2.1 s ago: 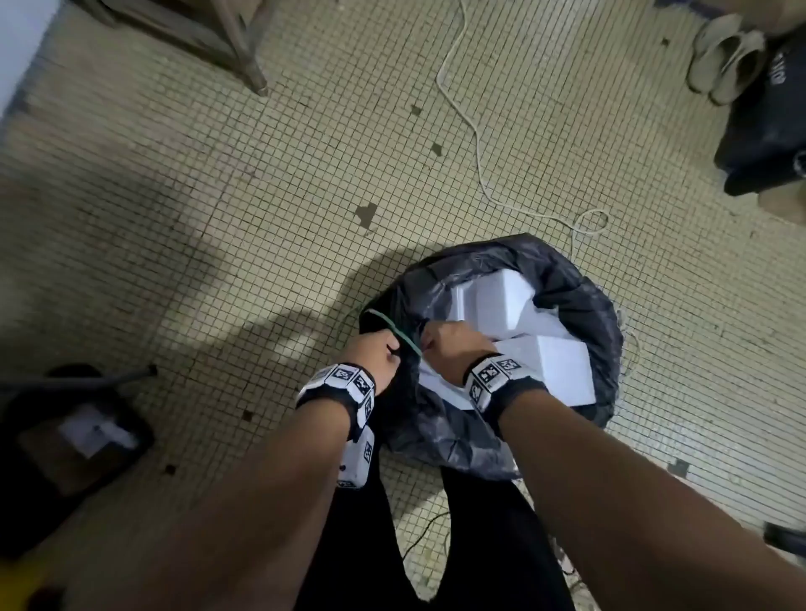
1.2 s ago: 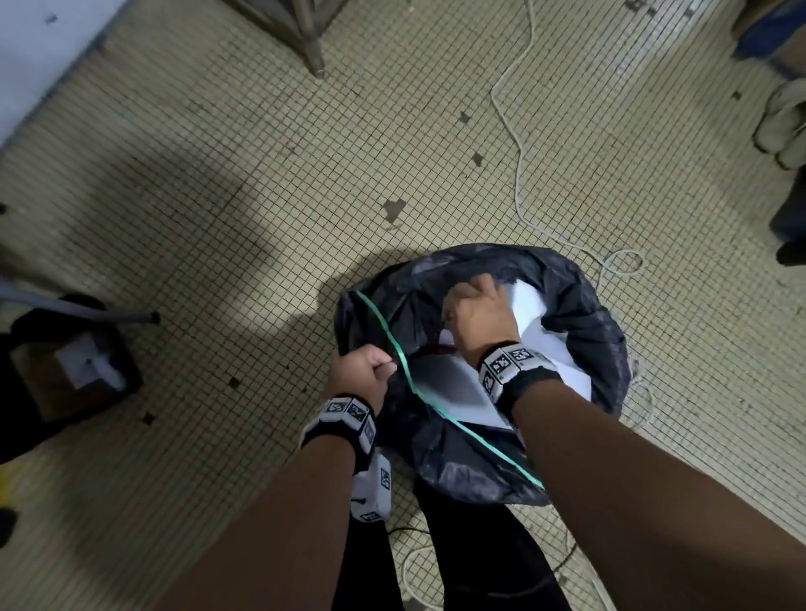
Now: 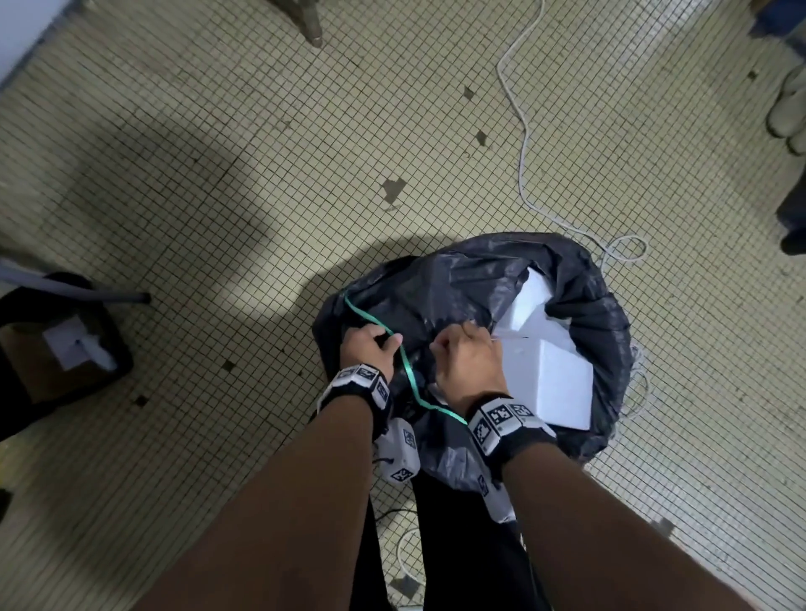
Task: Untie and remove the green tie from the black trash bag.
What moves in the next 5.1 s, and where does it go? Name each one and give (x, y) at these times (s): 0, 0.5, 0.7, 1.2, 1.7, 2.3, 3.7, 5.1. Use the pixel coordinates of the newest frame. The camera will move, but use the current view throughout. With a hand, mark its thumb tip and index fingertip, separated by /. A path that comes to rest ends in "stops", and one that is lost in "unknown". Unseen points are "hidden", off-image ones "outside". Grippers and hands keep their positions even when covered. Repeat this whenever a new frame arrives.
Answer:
black trash bag: (463, 334) (463, 333) (460, 331) (468, 337) (464, 329) (455, 324) (468, 354) (519, 337)
green plastic tie: (408, 372) (408, 371) (403, 370) (376, 366) (379, 356) (377, 353) (394, 398) (516, 387)
left hand: (398, 332)/(383, 332) (398, 335)/(385, 332) (390, 330)/(382, 341) (385, 355)/(375, 354) (364, 298)/(346, 279) (344, 271)/(343, 262) (400, 258)/(397, 237) (483, 180)/(483, 172)
right hand: (438, 342)/(440, 343) (441, 347)/(443, 348) (438, 345)/(441, 348) (392, 331)/(395, 319) (392, 329)/(398, 330) (402, 338)/(411, 342) (427, 255)/(425, 254) (536, 213)/(550, 223)

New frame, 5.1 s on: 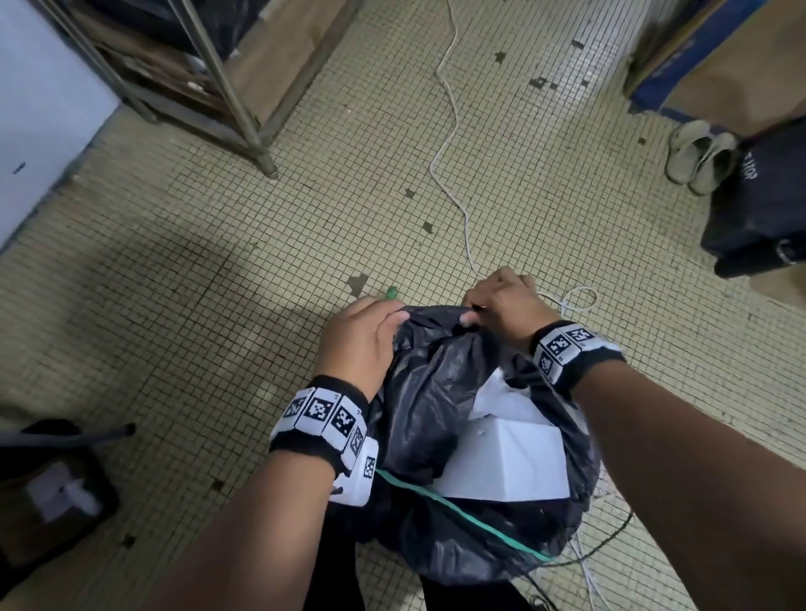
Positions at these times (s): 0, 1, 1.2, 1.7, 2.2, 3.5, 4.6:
black trash bag: (460, 435) (518, 461) (519, 462) (552, 493) (541, 504) (615, 550) (603, 570)
green plastic tie: (441, 501) (532, 539) (541, 543) (577, 569) (603, 602) outside outside
left hand: (398, 312)/(400, 303) (527, 344)/(523, 339) (538, 361)/(544, 354) (631, 416)/(613, 352) (639, 456)/(631, 446) (723, 497)/(715, 490) (760, 551)/(741, 540)
right hand: (458, 319)/(473, 322) (554, 350)/(571, 358) (587, 373)/(605, 379) (655, 404)/(640, 392) (648, 450)/(649, 444) (714, 520)/(724, 509) (712, 562)/(722, 547)

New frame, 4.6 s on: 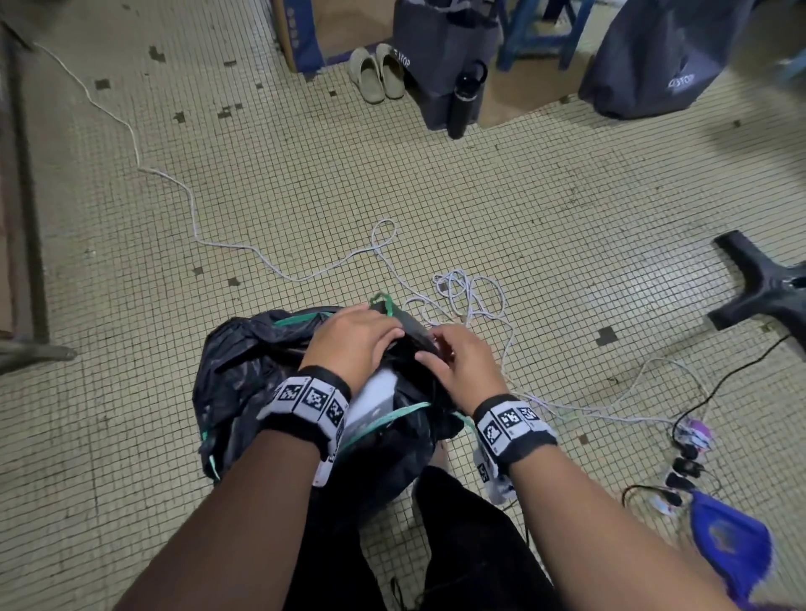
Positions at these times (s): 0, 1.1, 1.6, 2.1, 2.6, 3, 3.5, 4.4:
black trash bag: (346, 422) (291, 437) (310, 471) (288, 532) (287, 569) (282, 580) (288, 556) (283, 489)
green plastic tie: (384, 420) (344, 430) (346, 486) (293, 569) outside outside (246, 601) (246, 534)
left hand: (400, 330)/(399, 331) (401, 484)/(396, 456) (412, 489)/(408, 488) (372, 556)/(369, 542) (326, 596)/(331, 606) outside (338, 605)/(339, 595) (303, 608)/outside
right hand: (419, 353)/(425, 338) (426, 448)/(427, 459) (432, 445)/(444, 428) (369, 522)/(368, 508) (339, 585)/(308, 541) (331, 598)/(321, 555) (353, 559)/(362, 525) (290, 559)/(300, 538)

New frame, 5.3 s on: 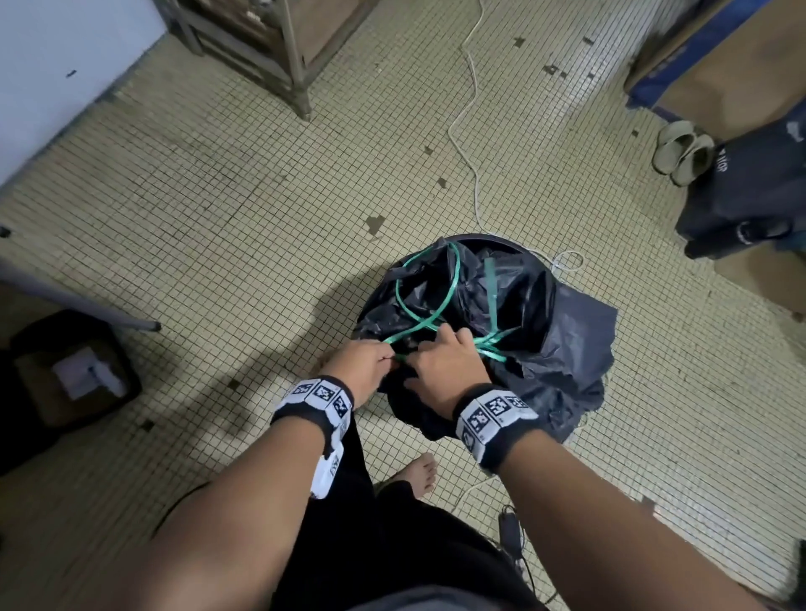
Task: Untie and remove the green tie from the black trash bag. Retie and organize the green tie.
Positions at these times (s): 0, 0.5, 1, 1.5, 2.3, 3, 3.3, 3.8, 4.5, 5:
black trash bag: (485, 330) (478, 344) (469, 348) (469, 343) (528, 382) (575, 452) (566, 412) (546, 371) (590, 357) outside
green plastic tie: (428, 322) (421, 326) (417, 325) (406, 307) (471, 311) (545, 326) (535, 271) (520, 164) (626, 60) outside
left hand: (388, 359)/(383, 369) (359, 414)/(359, 409) (337, 396)/(334, 400) (342, 368)/(342, 374) (443, 373)/(430, 360) (506, 330)/(488, 321) (520, 276)/(495, 267) (462, 173)/(474, 171) (638, 28)/outside outside
right hand: (402, 379)/(412, 369) (409, 395)/(418, 399) (409, 389)/(411, 394) (362, 388)/(370, 370) (465, 395)/(467, 378) (569, 399)/(571, 339) (557, 298)/(555, 294) (531, 217)/(535, 223) (571, 103)/(563, 81) outside

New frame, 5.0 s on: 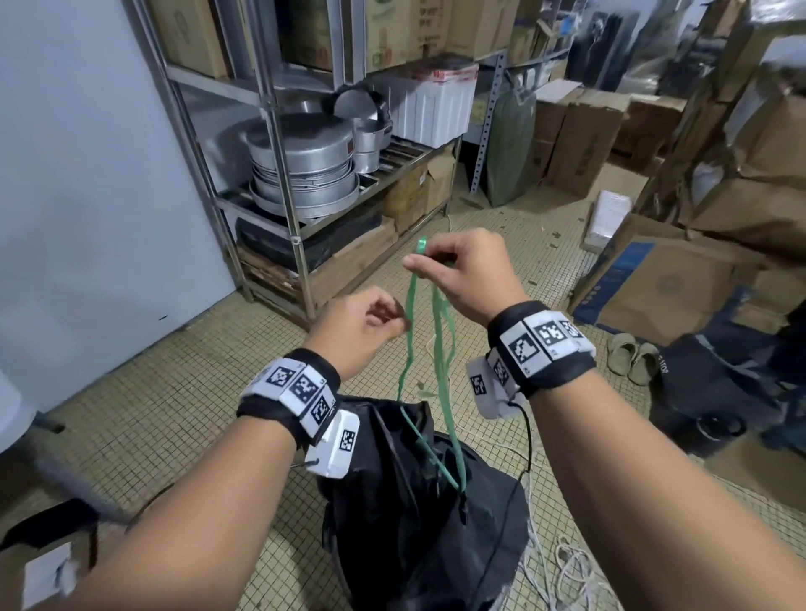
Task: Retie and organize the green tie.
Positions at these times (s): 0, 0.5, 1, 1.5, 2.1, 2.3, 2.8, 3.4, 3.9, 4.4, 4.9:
black trash bag: (418, 510) (433, 511) (432, 487) (452, 480) (460, 480) (461, 481) (457, 483) (460, 473) (463, 469) (454, 471) (453, 473)
green plastic tie: (436, 346) (451, 283) (451, 271) (486, 256) (496, 276) (500, 270) (506, 256) (503, 251) (504, 270) (518, 275) (518, 265)
left hand: (408, 324)/(401, 310) (460, 316)/(469, 309) (455, 245)/(452, 259) (495, 195)/(492, 206) (462, 164)/(464, 166) (474, 167)/(475, 161) (489, 128)/(486, 113) (514, 177)/(517, 140) (524, 164)/(526, 168) (519, 179)/(516, 180) (500, 180)/(488, 186)
right hand: (404, 257)/(423, 276) (423, 157)/(440, 181) (497, 195)/(493, 186) (485, 282)/(475, 287) (541, 202)/(525, 219) (541, 169)/(524, 190) (538, 152)/(533, 170) (526, 173)/(510, 182) (519, 204)/(516, 197) (538, 203)/(529, 186) (571, 188)/(612, 229)

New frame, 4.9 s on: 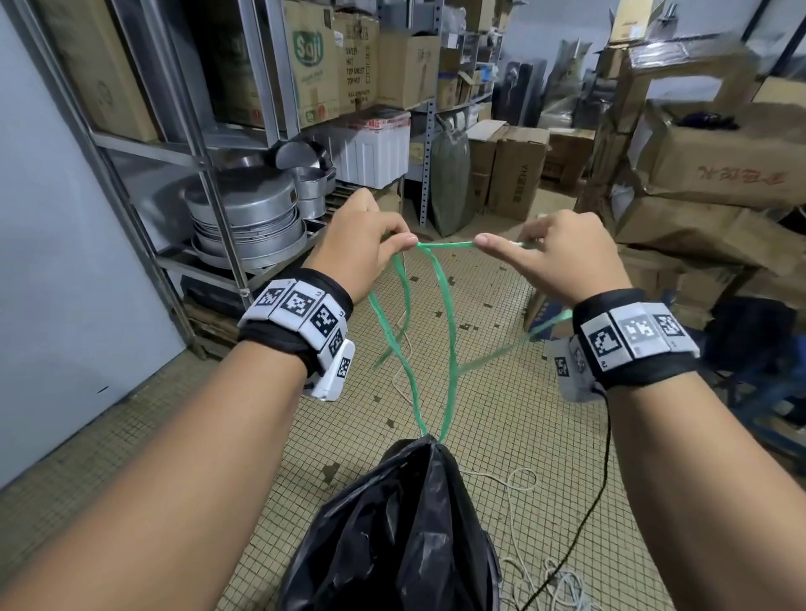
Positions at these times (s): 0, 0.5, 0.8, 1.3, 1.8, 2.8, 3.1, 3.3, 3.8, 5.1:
black trash bag: (395, 534) (397, 530) (394, 528) (392, 534) (386, 534) (387, 533) (380, 528) (381, 530) stops
green plastic tie: (443, 309) (438, 327) (444, 334) (422, 338) (428, 319) (431, 334) (419, 327) (422, 329) (427, 335) (439, 353)
left hand: (415, 232)/(407, 238) (430, 237)/(422, 247) (428, 251)/(408, 263) (423, 276)/(409, 280) (405, 266)/(398, 274) (412, 272)/(406, 278) (399, 272)/(397, 276) (403, 276)/(398, 280) (391, 285)/(386, 293) (418, 306)/(420, 307)
right hand: (477, 237)/(523, 267) (422, 274)/(433, 244) (431, 256)/(429, 250) (439, 279)/(423, 271) (408, 304)/(417, 274) (398, 313)/(410, 269) (411, 309)/(412, 277) (421, 299)/(429, 281) (476, 274)/(468, 281) (478, 308)/(454, 306)

